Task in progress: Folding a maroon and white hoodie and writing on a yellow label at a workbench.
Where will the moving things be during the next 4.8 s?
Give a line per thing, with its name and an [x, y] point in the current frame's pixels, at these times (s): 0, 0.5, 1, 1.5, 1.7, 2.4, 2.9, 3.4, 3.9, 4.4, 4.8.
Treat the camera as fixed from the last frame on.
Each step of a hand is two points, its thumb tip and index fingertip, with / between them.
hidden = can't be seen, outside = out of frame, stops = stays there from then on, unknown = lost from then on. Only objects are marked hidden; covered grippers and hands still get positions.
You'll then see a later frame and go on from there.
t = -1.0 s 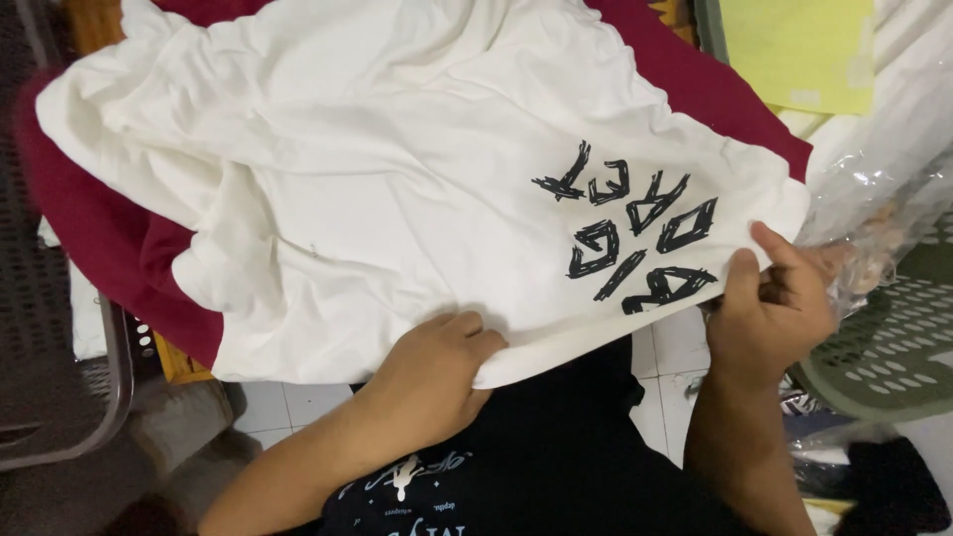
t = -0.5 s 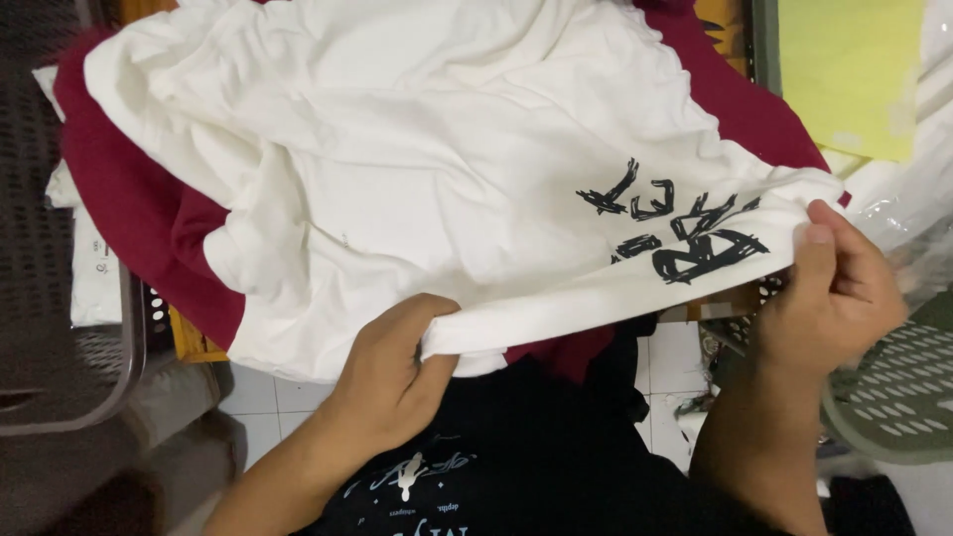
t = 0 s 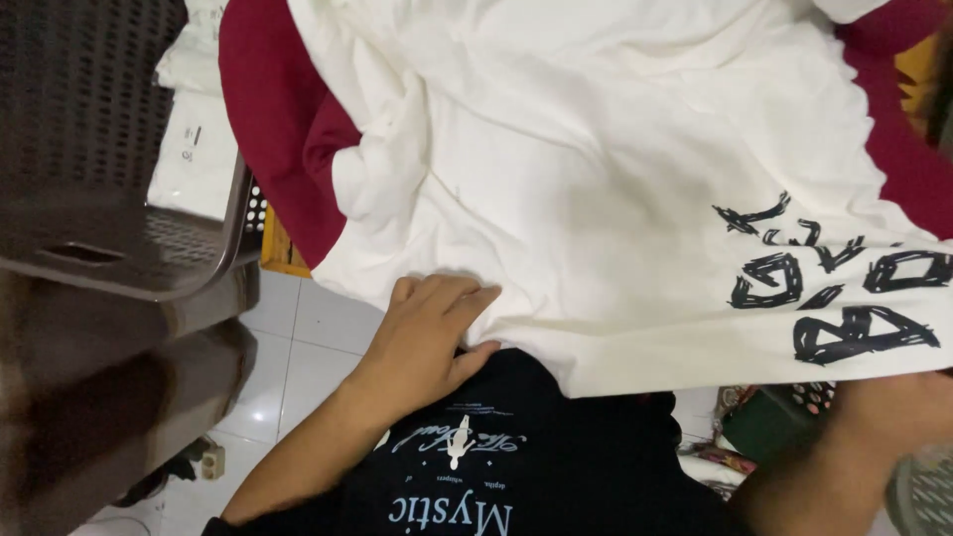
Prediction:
maroon and white hoodie: [581, 179] [546, 191] [536, 161] [549, 147] [539, 154] [544, 148] [539, 118] [542, 109] [550, 106] [560, 113] [561, 115]
left hand: [490, 349]/[496, 293] [424, 336]/[436, 334] [388, 178]/[398, 170] [427, 328]/[408, 340] [433, 301]/[399, 348] [478, 385]/[462, 375] [444, 142]/[444, 105] [491, 232]/[478, 199] [517, 266]/[529, 226] [510, 239]/[517, 264] [538, 226]/[549, 216]
right hand: [872, 272]/[909, 249] [698, 356]/[668, 324] [779, 128]/[767, 86] [621, 338]/[657, 326] [665, 324]/[678, 333] [732, 265]/[703, 222] [594, 225]/[611, 152] [589, 193]/[598, 178] [554, 281]/[611, 145] [596, 216]/[610, 158] [599, 239]/[570, 141]

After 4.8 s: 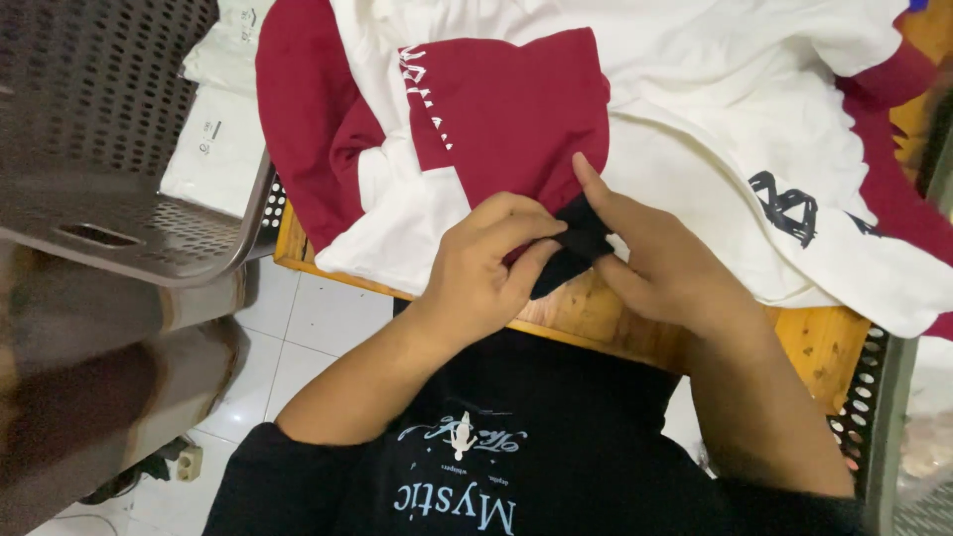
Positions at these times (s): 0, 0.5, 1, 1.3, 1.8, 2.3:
maroon and white hoodie: [581, 134] [594, 131] [569, 150] [566, 162] [598, 117] [558, 117]
left hand: [553, 235]/[565, 226] [527, 220]/[536, 218] [553, 280]/[550, 292] [536, 289]/[541, 264] [511, 320]/[501, 301] [538, 274]/[535, 242]
right hand: [607, 254]/[586, 159] [624, 241]/[590, 203] [590, 281]/[566, 248] [581, 322]/[569, 303] [753, 172]/[874, 115] [778, 185]/[753, 180]

